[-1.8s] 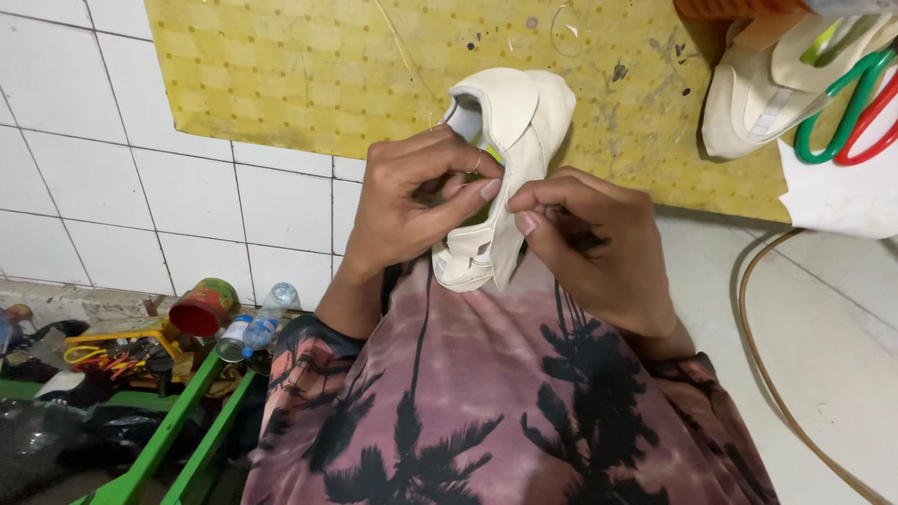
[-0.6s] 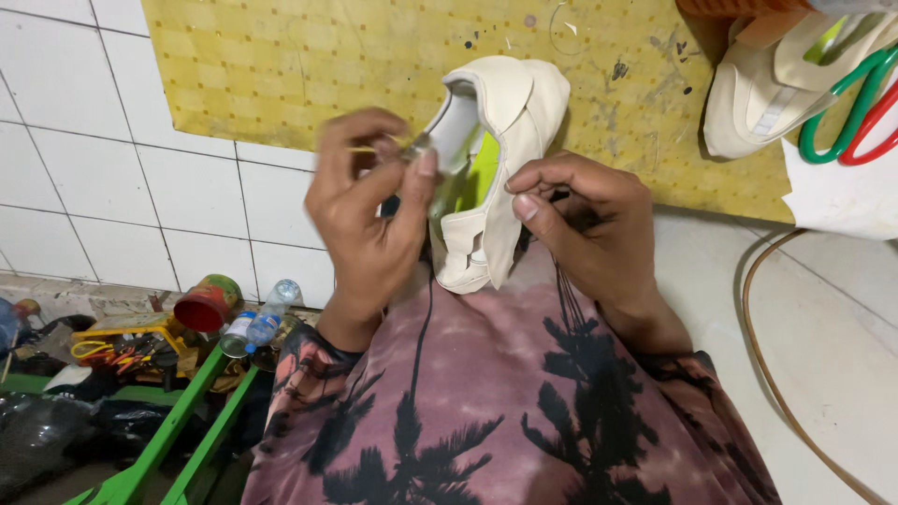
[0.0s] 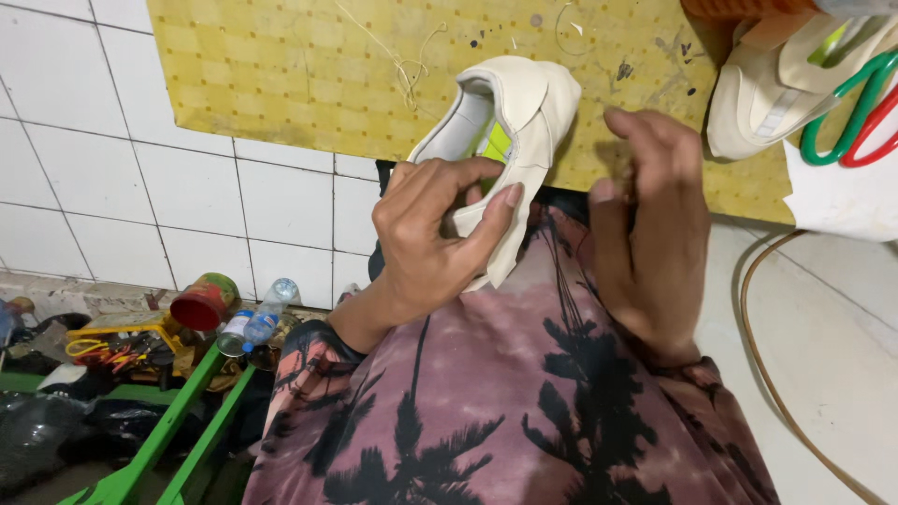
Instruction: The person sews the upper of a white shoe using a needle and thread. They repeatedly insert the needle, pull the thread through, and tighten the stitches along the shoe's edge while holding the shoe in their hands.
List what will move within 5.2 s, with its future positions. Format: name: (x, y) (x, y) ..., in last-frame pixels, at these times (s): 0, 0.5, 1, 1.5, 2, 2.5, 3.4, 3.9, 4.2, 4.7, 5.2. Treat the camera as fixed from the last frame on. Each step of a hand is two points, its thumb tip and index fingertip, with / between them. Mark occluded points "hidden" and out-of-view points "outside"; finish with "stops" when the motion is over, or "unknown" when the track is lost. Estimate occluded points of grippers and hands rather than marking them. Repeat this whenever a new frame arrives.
white shoe: (502, 157) (505, 160) (504, 160) (505, 159) (508, 160) (499, 160) (505, 163) (503, 171) (508, 166) (500, 163) (491, 172)
sewing awl needle: (602, 197) (581, 254) (572, 240) (573, 240) (582, 248) (572, 225) (555, 186) (543, 180) (529, 168) (515, 168) (587, 230)
left hand: (512, 184)/(500, 179) (507, 180)/(501, 178) (503, 182)/(498, 185) (502, 181)/(500, 185) (510, 185)/(512, 192) (510, 186)/(503, 204) (476, 164)/(483, 128) (456, 190)/(470, 198) (503, 156)/(508, 159) (503, 180)/(503, 155) (455, 179)/(501, 168)
right hand: (609, 173)/(615, 117) (546, 210)/(531, 193) (540, 199)/(524, 184) (537, 200)/(524, 185) (549, 202)/(527, 193) (542, 192)/(507, 175) (545, 187)/(567, 148) (554, 178)/(545, 182) (543, 167)/(549, 181) (535, 183)/(523, 182) (541, 200)/(534, 197)

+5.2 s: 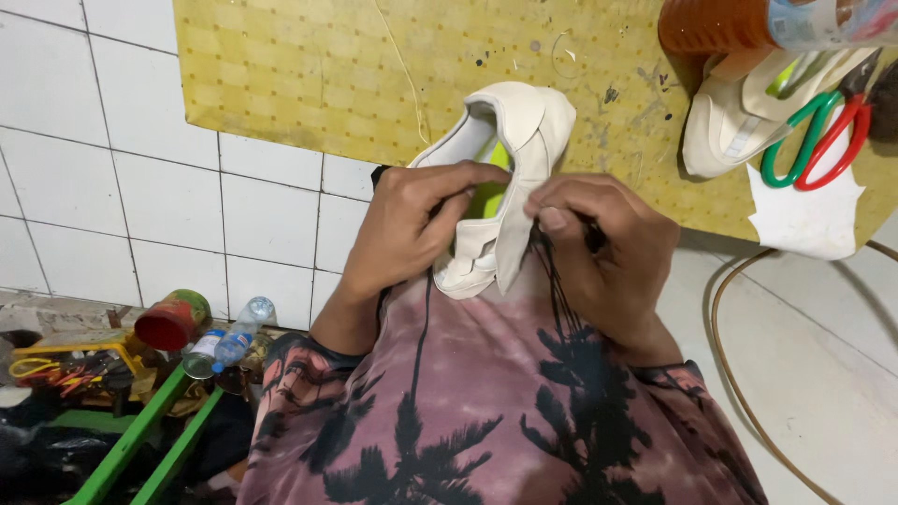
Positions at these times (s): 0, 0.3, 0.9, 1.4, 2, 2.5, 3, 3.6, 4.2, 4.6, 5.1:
white shoe: (500, 182) (506, 183) (514, 188) (517, 189) (513, 182) (503, 177) (505, 181) (506, 181) (505, 174) (504, 170) (511, 166)
sewing awl needle: (589, 233) hidden hidden hidden hidden (563, 217) hidden hidden (576, 209) (574, 219) (571, 232)
cream sewing thread: (415, 101) (419, 102) (436, 96) (437, 102) (431, 89) (425, 98) (399, 106) (411, 93) (415, 106) (425, 104) (428, 96)
left hand: (463, 189)/(506, 181) (472, 181)/(486, 206) (483, 197)/(486, 224) (489, 186)/(476, 200) (481, 161)/(503, 152) (476, 175)/(480, 152) (483, 192)/(486, 174) (493, 184)/(489, 184) (510, 201)/(481, 184) (504, 193)/(489, 186) (519, 192)/(492, 169)
right hand: (549, 204)/(540, 204) (540, 260)/(559, 202) (572, 228)/(553, 175) (619, 230)/(615, 168) (680, 154)/(686, 144) (529, 165)/(525, 169) (521, 202)/(514, 209) (523, 206)/(512, 215) (537, 185)/(528, 188) (595, 208)/(565, 176) (558, 197)/(528, 168)

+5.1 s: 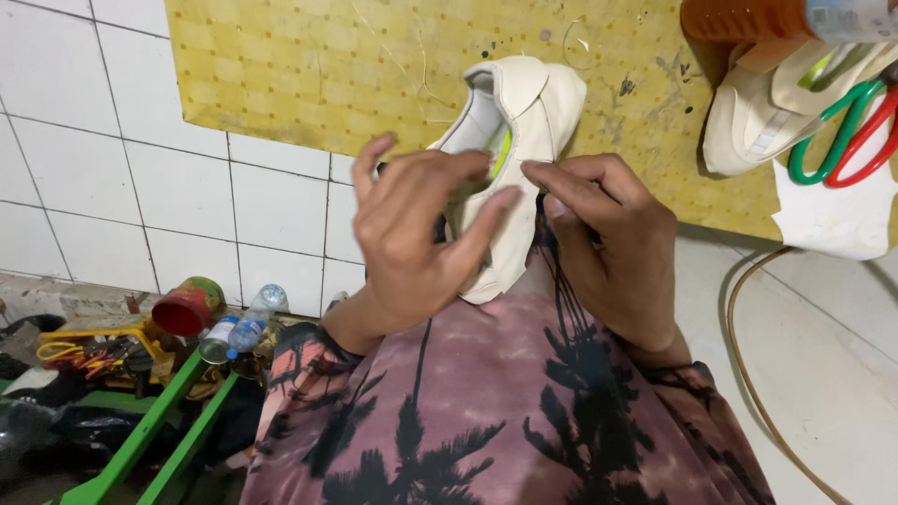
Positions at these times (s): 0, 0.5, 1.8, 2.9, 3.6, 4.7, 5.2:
white shoe: (511, 166) (505, 175) (507, 179) (500, 174) (494, 174) (516, 197) (512, 187)
sewing awl needle: (575, 236) (572, 249) (570, 255) hidden hidden (598, 207) (578, 207)
cream sewing thread: (421, 81) (421, 81) (421, 81) (421, 81) (421, 81) (425, 100) (424, 103)
left hand: (518, 194)/(491, 169) (499, 197)/(491, 207) (497, 198)/(489, 214) (500, 201)/(489, 217) (505, 201)/(491, 213) (537, 178)/(540, 182) (528, 188)/(535, 179)
right hand: (562, 197)/(530, 166) (536, 215)/(525, 197) (536, 215)/(517, 205) (537, 204)/(501, 188) (519, 195)/(507, 196) (576, 191)/(576, 193) (558, 185)/(552, 182)

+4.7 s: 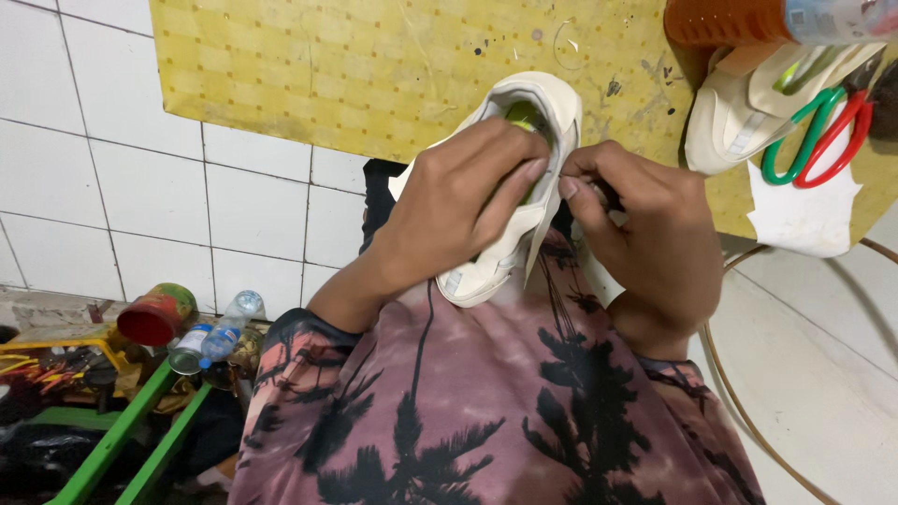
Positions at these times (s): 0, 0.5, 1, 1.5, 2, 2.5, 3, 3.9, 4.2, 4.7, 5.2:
sewing awl needle: (595, 194) (576, 193) (613, 220) (609, 204) (599, 211) (625, 212) (615, 204) (626, 221) (631, 228) hidden hidden
cream sewing thread: (429, 81) (425, 87) (419, 92) (409, 90) (406, 90) (414, 88) (426, 78) (425, 79) (428, 80) (434, 79) (437, 79)
left hand: (540, 160)/(542, 166) (528, 173)/(535, 164) (490, 175)/(519, 167) (472, 173)/(490, 196) (468, 171)/(500, 188) (462, 157)/(476, 187) (457, 162)/(449, 186) (470, 179)/(476, 200) (464, 181)/(467, 196) (452, 179)/(448, 191) (469, 175)/(482, 171)
right hand: (573, 178)/(573, 180) (557, 171)/(550, 169) (569, 204)/(561, 214) (559, 204)/(574, 165) (559, 188)/(557, 197) (580, 174)/(577, 183) (575, 166)/(570, 181) (574, 191)/(573, 200) (554, 195)/(553, 202) (572, 167)/(577, 158) (758, 184)/(758, 147)

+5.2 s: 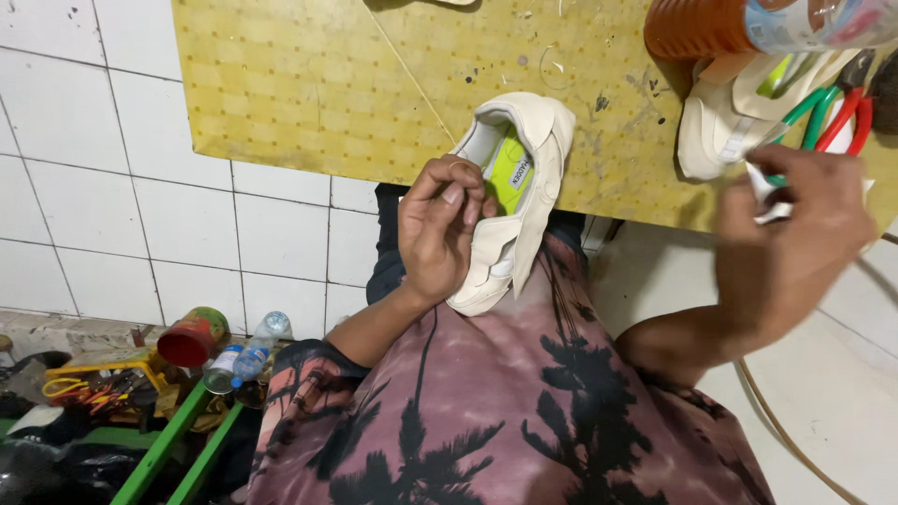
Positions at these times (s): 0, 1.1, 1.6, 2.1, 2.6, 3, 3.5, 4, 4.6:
white shoe: (508, 196) (502, 186) (503, 188) (495, 187) (485, 186) (493, 185) stops
sewing awl needle: hidden (568, 227) (565, 231) (562, 240) (560, 249) (558, 257) (551, 249) stops
cream sewing thread: (429, 104) (422, 95) (423, 99) (415, 102) (398, 102) (405, 108) (411, 114) stops
left hand: (459, 190)/(472, 186) (487, 184)/(498, 171) (500, 191)/(495, 186) (492, 199)/(488, 195) (471, 202)/(468, 192) (478, 201)/(477, 197) stops
right hand: (749, 183)/(745, 147) (522, 190)/(524, 190) (516, 202)/(517, 205) (504, 201)/(502, 209) (556, 201)/(550, 158) (526, 230)/(512, 205) (515, 213)/(507, 212) stops

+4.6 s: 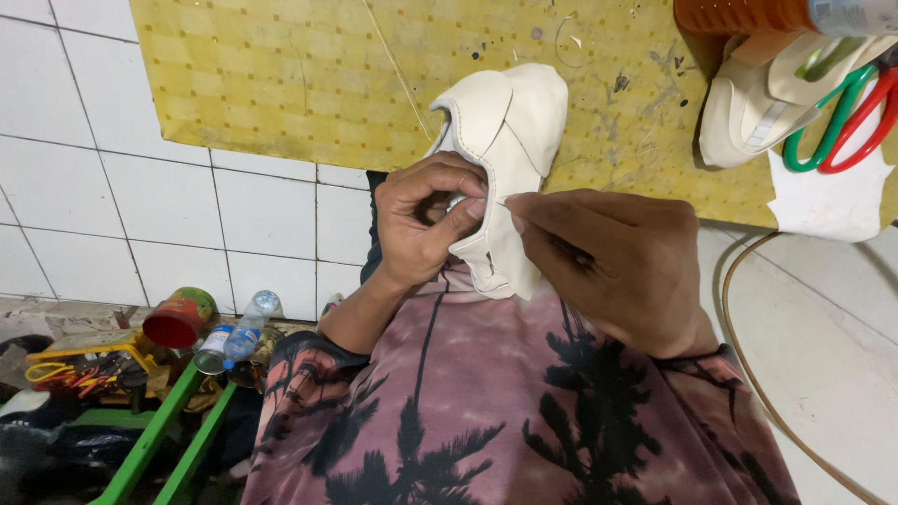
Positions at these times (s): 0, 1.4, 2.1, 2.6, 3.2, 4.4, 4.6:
white shoe: (500, 174) (501, 184) (504, 185) (503, 184) (509, 191) stops
sewing awl needle: (570, 252) hidden (579, 242) (571, 232) (580, 231) hidden hidden
left hand: (489, 198)/(482, 196) (509, 212)/(501, 210) (511, 213)/(502, 208) (514, 215)/(504, 206) (501, 229)/(502, 227) (502, 221)/(507, 207) (499, 217)/(507, 201)
right hand: (523, 213)/(516, 215) (561, 222)/(584, 271) (553, 214)/(559, 260) (546, 206)/(578, 254) (562, 198)/(606, 256) (549, 206)/(558, 241) (557, 209)/(541, 223)

